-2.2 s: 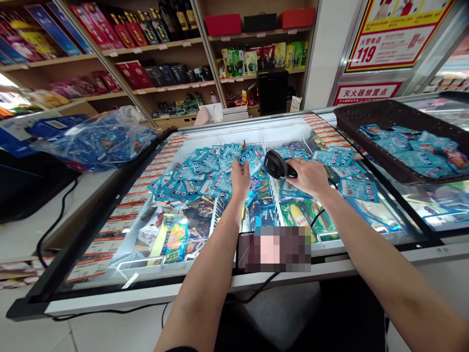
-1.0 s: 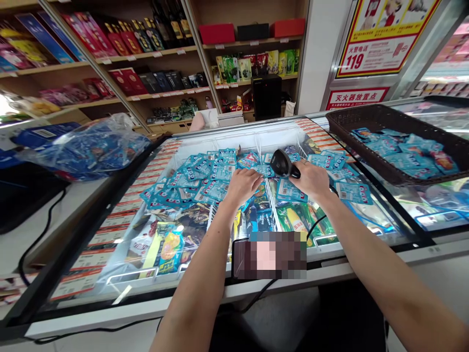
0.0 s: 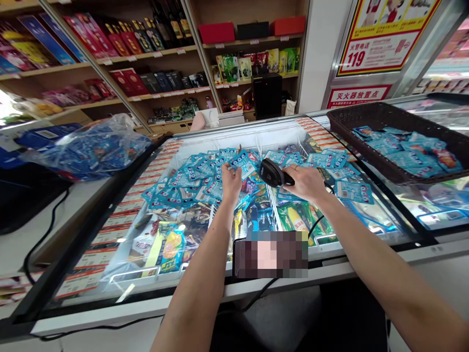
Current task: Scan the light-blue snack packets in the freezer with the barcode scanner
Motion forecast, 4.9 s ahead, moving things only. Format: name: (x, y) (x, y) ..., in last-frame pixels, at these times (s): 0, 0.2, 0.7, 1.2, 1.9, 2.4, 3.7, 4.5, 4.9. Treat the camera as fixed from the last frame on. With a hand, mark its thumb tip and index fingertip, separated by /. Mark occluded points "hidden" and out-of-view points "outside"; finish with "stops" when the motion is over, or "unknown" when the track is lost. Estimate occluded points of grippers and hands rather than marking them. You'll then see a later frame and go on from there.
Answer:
black handheld barcode scanner: (274, 174) (273, 174) (272, 175) (272, 175) (290, 160) (296, 156) (290, 161) (278, 171) (274, 176)
light-blue snack packet: hidden hidden hidden hidden hidden hidden (258, 172) (247, 164) (247, 164)
left hand: (241, 167)/(235, 164) (242, 167)/(236, 166) (243, 167)/(235, 164) (242, 167)/(235, 162) (230, 168)/(226, 157) (285, 200)/(290, 187) (260, 178)/(251, 165) (243, 165)/(235, 163) (243, 165)/(235, 162)
right hand: (285, 182)/(283, 172) (283, 183)/(282, 173) (283, 184)/(282, 174) (283, 184)/(282, 174) (297, 171)/(301, 164) (301, 168)/(306, 162) (297, 171)/(301, 165) (288, 180)/(287, 170) (285, 183)/(284, 176)

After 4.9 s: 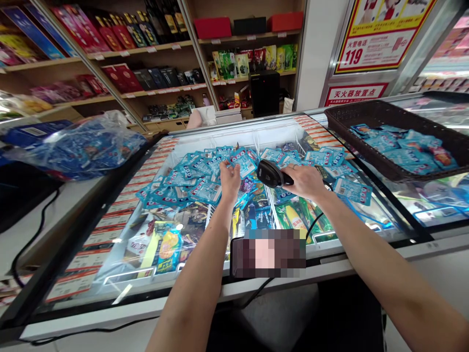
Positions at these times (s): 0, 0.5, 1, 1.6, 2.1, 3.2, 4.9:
black handheld barcode scanner: (272, 174) (271, 175) (276, 165) (286, 149) (284, 156) (282, 157) (271, 168)
light-blue snack packet: (284, 193) (284, 193) (284, 193) (284, 193) (286, 187) (246, 164) (247, 163)
left hand: (240, 164)/(232, 160) (240, 164)/(231, 161) (237, 164)/(231, 159) (257, 178)/(262, 172) (272, 180)/(273, 173) (245, 165)/(236, 152) (245, 168)/(238, 155)
right hand: (283, 182)/(282, 174) (283, 183)/(281, 174) (286, 175)/(287, 167) (291, 161)/(296, 154) (290, 167)/(294, 159) (290, 167)/(293, 159) (281, 176)/(280, 165)

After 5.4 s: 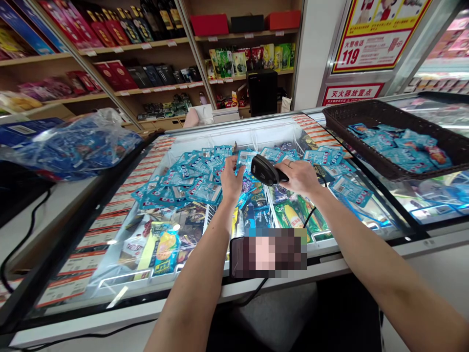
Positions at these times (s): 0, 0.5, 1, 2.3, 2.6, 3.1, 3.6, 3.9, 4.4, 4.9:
black handheld barcode scanner: (266, 171) (266, 171) (282, 155) (291, 149) (289, 150) (277, 159) (269, 165) (267, 165) (268, 163) (288, 152)
light-blue snack packet: hidden hidden hidden (271, 154) (268, 153) (250, 155) (249, 157) (248, 155) (249, 154) hidden
left hand: (245, 167)/(238, 159) (245, 167)/(239, 159) (240, 167)/(237, 154) (270, 160)/(275, 157) (269, 159)/(271, 158) (243, 163)/(239, 152) (242, 160)/(243, 156) (242, 159)/(242, 157) (242, 159)/(243, 157) (239, 162)/(240, 153)
right hand: (277, 178)/(276, 168) (277, 179)/(276, 169) (290, 167)/(293, 158) (295, 161)/(300, 154) (296, 161)/(299, 154) (286, 168)/(287, 160) (280, 173)/(280, 164) (278, 173)/(277, 164) (279, 173)/(278, 163) (294, 163)/(299, 156)

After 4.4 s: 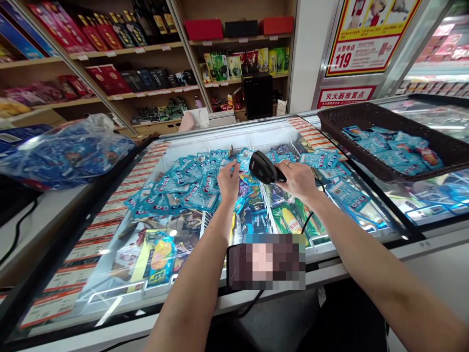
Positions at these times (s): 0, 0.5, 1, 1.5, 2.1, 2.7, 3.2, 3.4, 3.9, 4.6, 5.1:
black handheld barcode scanner: (265, 168) (284, 157) (286, 156) (286, 153) (279, 161) (278, 162) (278, 161) (278, 161) (268, 170) (267, 171) (285, 155)
light-blue snack packet: hidden hidden (267, 159) (263, 165) (260, 170) (258, 171) (253, 169) (242, 159) (240, 159) (240, 159) hidden
left hand: (238, 164)/(239, 162) (235, 167)/(236, 158) (246, 173)/(253, 165) (261, 176)/(262, 175) (259, 177)/(251, 167) (257, 178)/(251, 167) (255, 174)/(244, 167) (240, 165)/(237, 168) (238, 166)/(234, 166) (239, 166)/(234, 163) (226, 163)/(217, 158)
right hand: (276, 178)/(275, 168) (290, 167)/(295, 160) (292, 166)/(297, 160) (292, 165)/(297, 159) (286, 171)/(289, 164) (286, 173)/(288, 165) (285, 171)/(289, 165) (285, 171)/(288, 164) (279, 178)/(278, 170) (277, 180)/(277, 170) (290, 167)/(295, 160)

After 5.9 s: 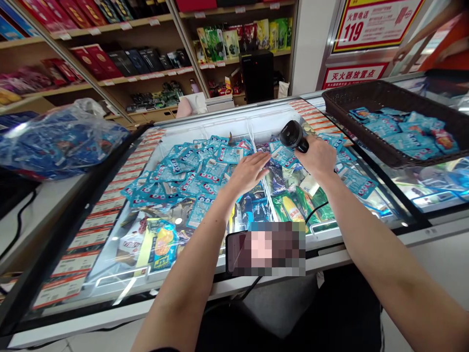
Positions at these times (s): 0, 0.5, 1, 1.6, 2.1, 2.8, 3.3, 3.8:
black handheld barcode scanner: (294, 137) (292, 138) (289, 140) (285, 142) (279, 146) (266, 157) (266, 157) (296, 133)
light-blue snack packet: (281, 154) (272, 156) (266, 161) (267, 161) (245, 153) (242, 150) (242, 151) hidden
left hand: (268, 171)/(273, 156) (276, 174)/(279, 162) (266, 167)/(253, 159) (259, 163)/(254, 154) (245, 161)/(239, 147) (240, 158)/(240, 145) (239, 158)/(239, 145) (238, 160)/(247, 152)
right hand: (296, 148)/(304, 144) (296, 149)/(303, 145) (294, 152)/(301, 146) (290, 155)/(297, 148) (287, 158)/(291, 150) (278, 166)/(277, 155) (278, 166)/(277, 155) (300, 147)/(306, 141)

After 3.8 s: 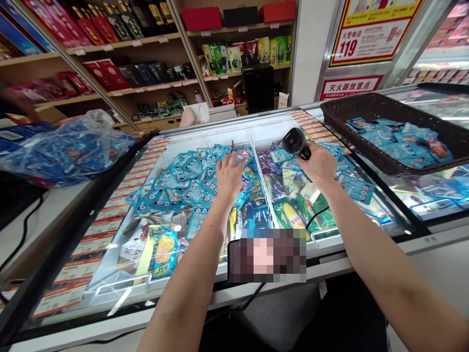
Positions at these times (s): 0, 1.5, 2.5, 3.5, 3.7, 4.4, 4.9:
black handheld barcode scanner: (296, 143) (295, 144) (291, 146) (272, 159) (267, 165) (264, 170) (263, 172)
light-blue snack packet: hidden (265, 166) (264, 163) (243, 167) (232, 160) stops
left hand: (241, 168)/(249, 161) (263, 179)/(261, 163) (266, 168)/(261, 156) (247, 170)/(241, 160) (232, 159)/(227, 154) (229, 158)/(224, 157) (230, 159)/(221, 153)
right hand: (300, 156)/(305, 150) (300, 156)/(305, 152) (297, 159)/(301, 154) (281, 169)/(282, 159) (279, 173)/(278, 164) (276, 178)/(275, 169) (275, 180)/(273, 170)

